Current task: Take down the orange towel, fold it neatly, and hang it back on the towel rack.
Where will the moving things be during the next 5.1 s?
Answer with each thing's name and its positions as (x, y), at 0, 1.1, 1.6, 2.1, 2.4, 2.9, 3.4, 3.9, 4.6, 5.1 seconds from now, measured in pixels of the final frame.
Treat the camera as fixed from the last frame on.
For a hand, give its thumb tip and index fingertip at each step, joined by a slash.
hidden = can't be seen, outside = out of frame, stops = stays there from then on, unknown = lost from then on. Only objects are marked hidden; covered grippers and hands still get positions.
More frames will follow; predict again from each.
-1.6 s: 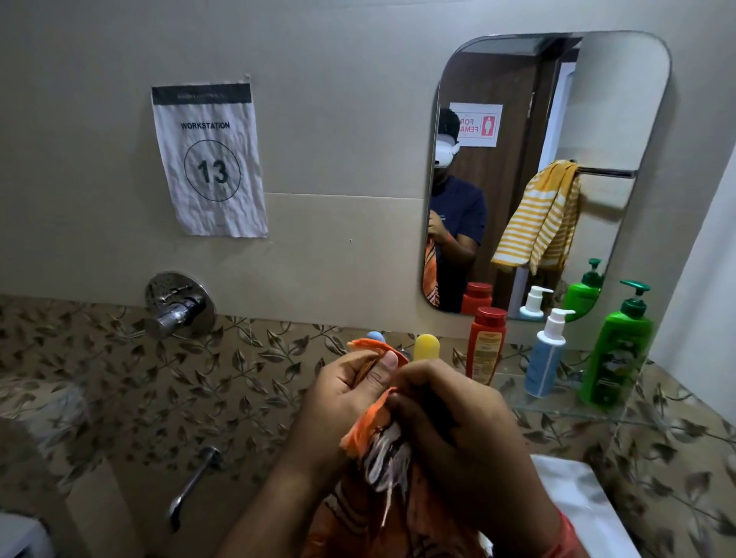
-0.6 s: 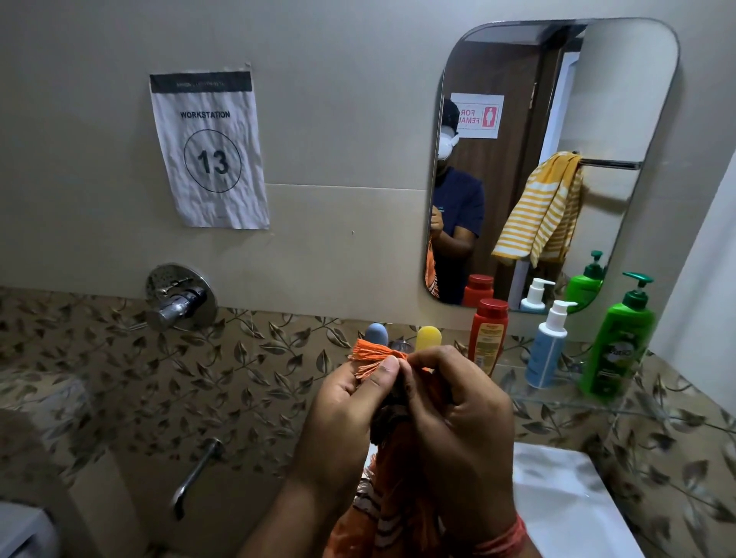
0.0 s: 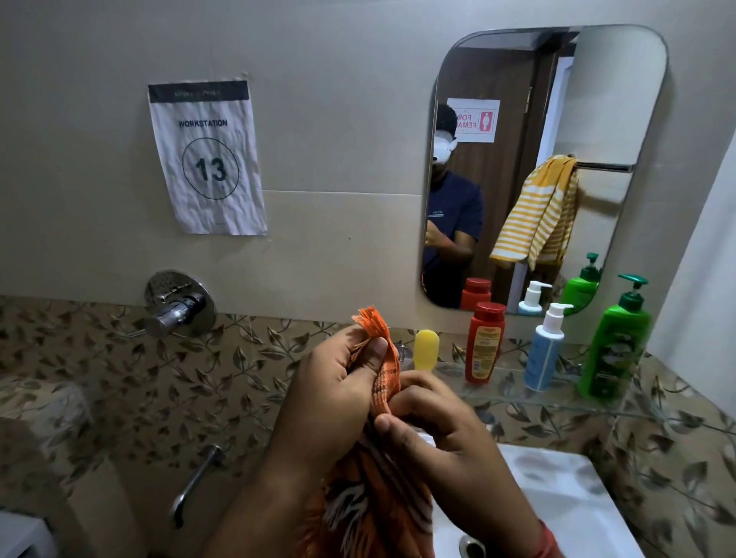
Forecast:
orange plaid towel: (374, 489) (356, 477) (353, 480) (346, 455) (348, 431) (345, 402) (354, 428) (337, 445) (354, 492) (416, 532)
left hand: (380, 339)/(389, 360) (367, 331)/(380, 343) (368, 333)/(379, 346) (326, 301)/(342, 312) (320, 264)/(338, 281) (339, 225)/(352, 249) (339, 242)/(359, 258) (319, 223)/(339, 245) (250, 238)/(282, 264) (437, 430)/(431, 410)
right hand: (374, 420)/(379, 431) (370, 410)/(376, 419) (356, 428)/(358, 433) (364, 404)/(361, 432) (366, 356)/(350, 378) (367, 334)/(355, 346) (375, 381)/(365, 390) (354, 453)/(374, 471) (431, 435)/(436, 449) (441, 418)/(437, 421)

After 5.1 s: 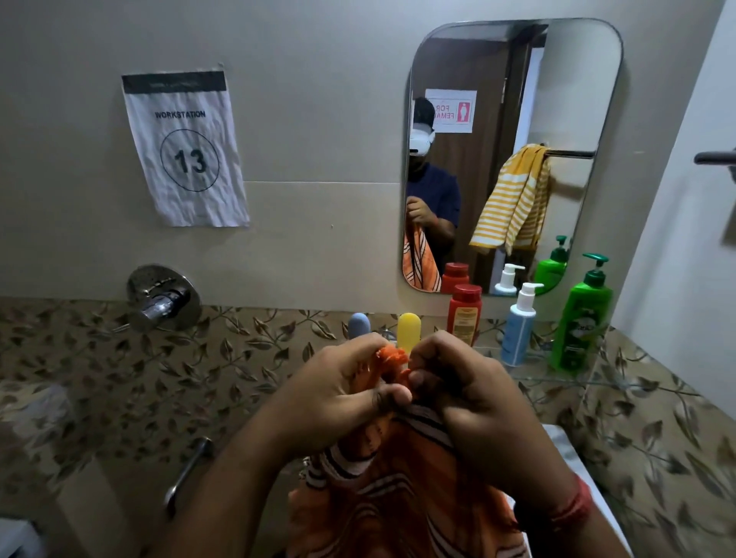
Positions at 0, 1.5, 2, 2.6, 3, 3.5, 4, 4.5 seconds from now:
orange plaid towel: (397, 477) (337, 402) (330, 403) (325, 394) (321, 399) (365, 416) (382, 418) (347, 413)
left hand: (413, 389)/(408, 372) (346, 274)/(338, 283) (352, 265)/(344, 274) (311, 242)/(301, 255) (265, 272)/(253, 280) (382, 352)/(387, 345) (397, 335)/(395, 336) (369, 323)/(371, 325)
right hand: (418, 382)/(414, 382) (382, 365)/(388, 382) (356, 360)/(344, 382) (378, 364)/(370, 386) (382, 367)/(389, 381) (373, 358)/(375, 361) (391, 345)/(375, 356) (392, 354)/(401, 365)

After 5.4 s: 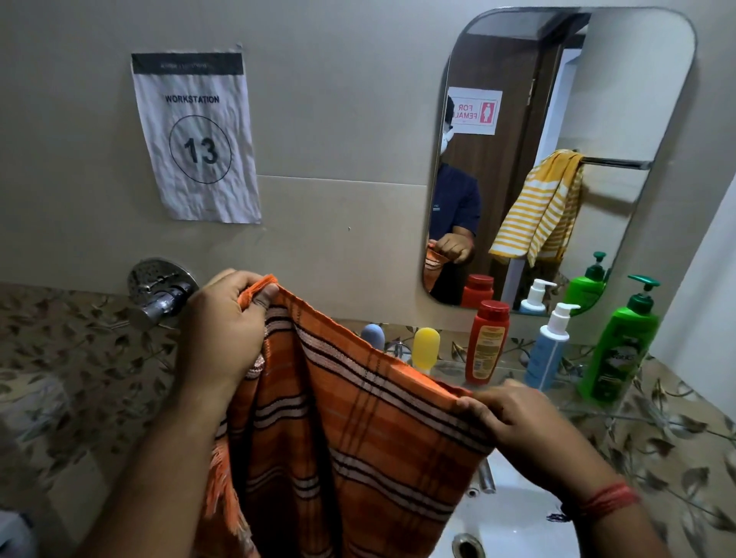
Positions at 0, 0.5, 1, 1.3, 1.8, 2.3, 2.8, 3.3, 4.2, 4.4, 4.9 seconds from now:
orange plaid towel: (339, 437) (342, 427) (354, 452) (355, 473) (355, 486) (356, 474) (368, 463) (397, 486) (350, 448) (339, 446) (329, 450)
left hand: (271, 283)/(269, 287) (252, 287)/(252, 292) (295, 287)/(279, 292) (323, 281)/(350, 283) (365, 299)/(392, 298) (366, 326)/(384, 313) (369, 351)/(380, 352) (394, 369)/(421, 373) (288, 303)/(306, 320) (246, 288)/(265, 303) (208, 299)/(230, 310)
right hand: (457, 399)/(454, 421) (482, 383)/(498, 408) (495, 419)/(481, 397) (412, 407)/(400, 403) (366, 393)/(372, 405) (378, 396)/(385, 404) (403, 385)/(409, 393) (394, 382)/(409, 386) (393, 447)/(397, 445) (410, 470)/(407, 454) (454, 447)/(441, 434)

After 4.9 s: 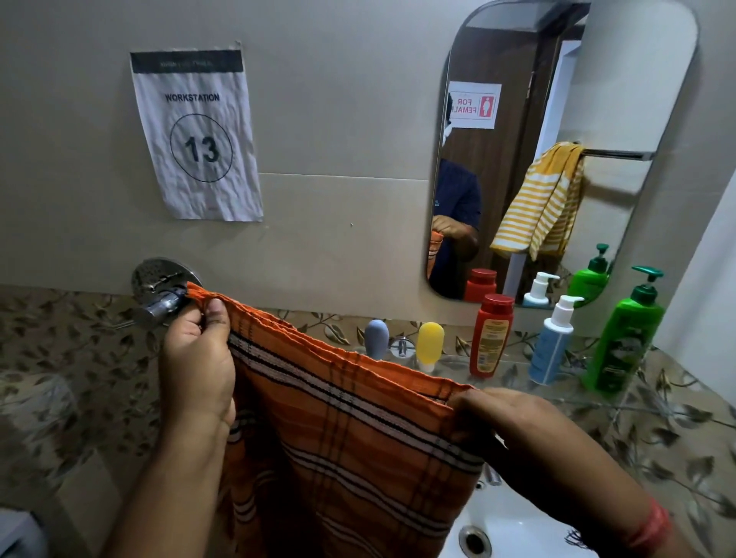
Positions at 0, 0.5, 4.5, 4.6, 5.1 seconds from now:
orange plaid towel: (339, 443) (340, 449) hidden hidden (476, 484)
left hand: (215, 296)/(237, 307) (198, 296)/(218, 317) unknown
right hand: (463, 438)/(449, 426) (474, 427)/(452, 425) unknown

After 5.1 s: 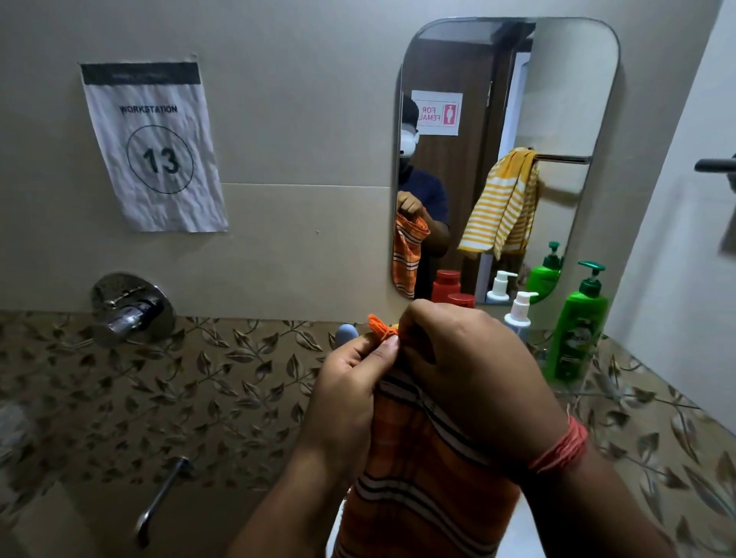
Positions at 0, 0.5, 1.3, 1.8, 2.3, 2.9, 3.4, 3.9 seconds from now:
orange plaid towel: (428, 472) (421, 462) (403, 425) (405, 425) (394, 428) (420, 410) (432, 399) (433, 385)
left hand: (391, 337)/(418, 339) (380, 326)/(405, 334) (338, 298)/(359, 313) (330, 295)/(352, 312) (329, 296)/(350, 309) (330, 294)/(351, 308) (345, 282)/(365, 289) (402, 282)/(401, 259)
right hand: (394, 347)/(404, 342) (391, 363)/(408, 340) (459, 368)/(452, 359) (479, 359)/(486, 346) (469, 357)/(465, 352) (475, 352)/(452, 297) (514, 298)/(519, 257) (484, 370)/(475, 333)

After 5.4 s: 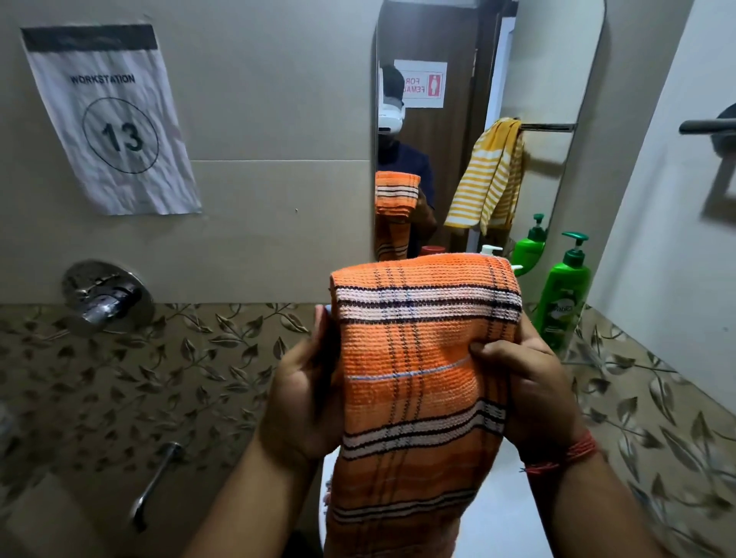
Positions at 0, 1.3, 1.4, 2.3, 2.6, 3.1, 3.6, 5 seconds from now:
orange plaid towel: (416, 391) (402, 405) (400, 406) (412, 449) (408, 420) (401, 429) (424, 403) outside
left hand: (348, 319)/(408, 318) (389, 302)/(381, 281) (379, 296)/(378, 281) (391, 346)/(342, 278) (393, 348)/(372, 286) (385, 328)/(359, 282) (394, 314)/(373, 302) outside
right hand: (468, 349)/(466, 305) (448, 360)/(436, 306) (441, 355)/(434, 308) (456, 336)/(441, 331) (459, 333)/(479, 323) (442, 369)/(450, 318) (467, 331)/(469, 316) outside

